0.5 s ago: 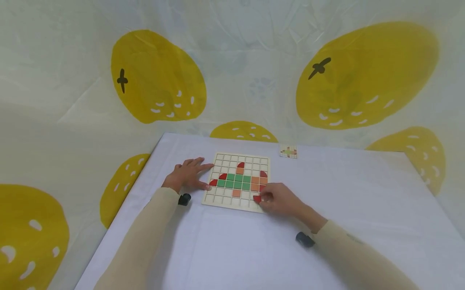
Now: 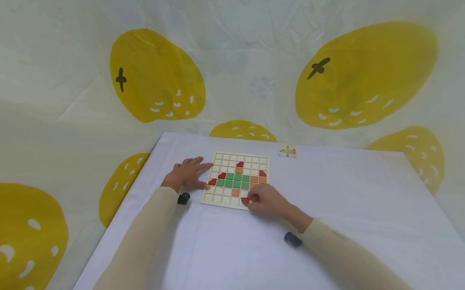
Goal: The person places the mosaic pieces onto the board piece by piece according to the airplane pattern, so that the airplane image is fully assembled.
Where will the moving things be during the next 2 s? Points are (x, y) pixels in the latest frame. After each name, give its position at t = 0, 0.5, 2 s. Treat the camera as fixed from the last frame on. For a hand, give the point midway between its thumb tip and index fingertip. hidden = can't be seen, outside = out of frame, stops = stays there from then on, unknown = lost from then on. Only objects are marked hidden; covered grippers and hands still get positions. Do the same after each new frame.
red quarter-circle mosaic piece: (245, 201) (237, 201) (234, 200)
right hand: (252, 205) (244, 204) (239, 204)

